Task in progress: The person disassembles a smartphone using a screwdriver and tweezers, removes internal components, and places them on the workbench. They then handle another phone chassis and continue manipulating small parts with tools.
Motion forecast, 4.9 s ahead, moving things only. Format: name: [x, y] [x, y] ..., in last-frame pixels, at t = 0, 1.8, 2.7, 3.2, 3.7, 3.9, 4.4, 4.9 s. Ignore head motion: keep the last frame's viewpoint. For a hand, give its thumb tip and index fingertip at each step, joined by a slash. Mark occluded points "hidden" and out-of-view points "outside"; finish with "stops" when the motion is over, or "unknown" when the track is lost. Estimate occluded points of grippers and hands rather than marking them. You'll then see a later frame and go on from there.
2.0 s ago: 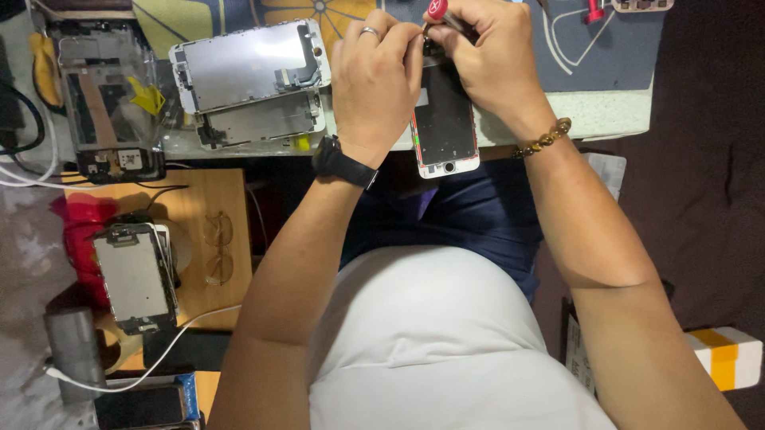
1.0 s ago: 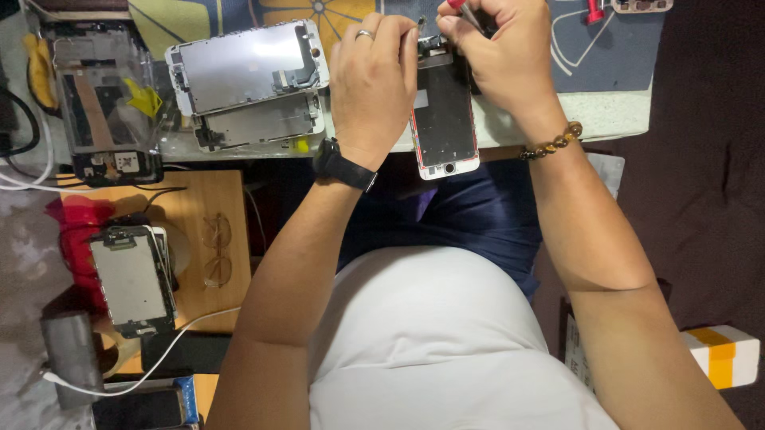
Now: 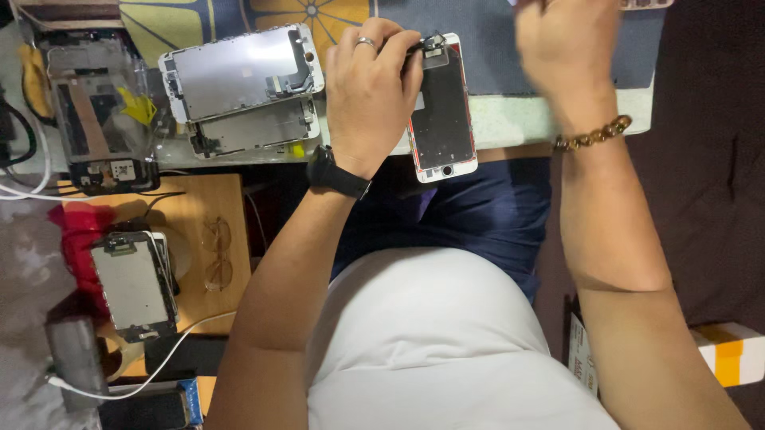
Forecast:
red-capped precision screwdriver: hidden [542, 19] [446, 46] [458, 34] [475, 27] [478, 23] [464, 42] [473, 36]
left hand: [416, 52]/[412, 38] [413, 50]/[410, 41] [416, 47]/[409, 40] [420, 50]/[410, 40] [421, 56]/[415, 39] [422, 52]/[414, 13] [426, 49]/[428, 46] [443, 64]/[431, 38]
right hand: [537, 7]/[528, 8] outside/[562, 6] [430, 54]/[428, 38] [441, 45]/[444, 34] [444, 38]/[449, 38] [443, 41]/[451, 39] [431, 62]/[441, 57] [445, 43]/[446, 55]

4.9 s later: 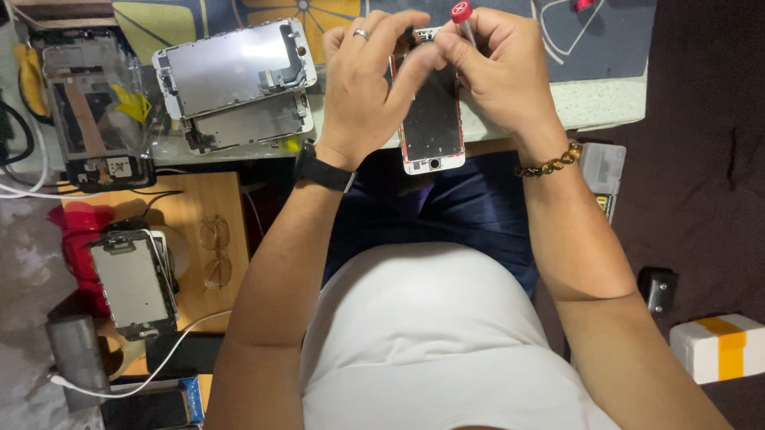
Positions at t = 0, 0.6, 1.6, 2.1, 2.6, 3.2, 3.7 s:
red-capped precision screwdriver: [466, 27] [467, 33] [452, 50] [466, 30] [481, 7] [477, 38] [477, 51]
left hand: [436, 55]/[424, 29] [428, 56]/[423, 49] [425, 57]/[418, 57] [437, 60]/[421, 57] [425, 57]/[426, 39] [433, 66]/[435, 48] [443, 72]/[435, 53]
right hand: [438, 36]/[440, 48] [443, 42]/[441, 58] [464, 34]/[465, 33] unknown

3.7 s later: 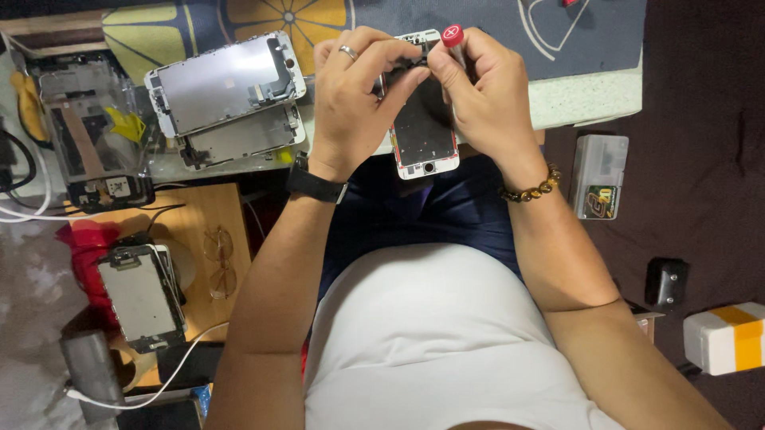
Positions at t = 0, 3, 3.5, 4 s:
left hand: [424, 74]/[414, 56] [408, 73]/[403, 42] [406, 69]/[403, 42] [375, 50]/[379, 24]

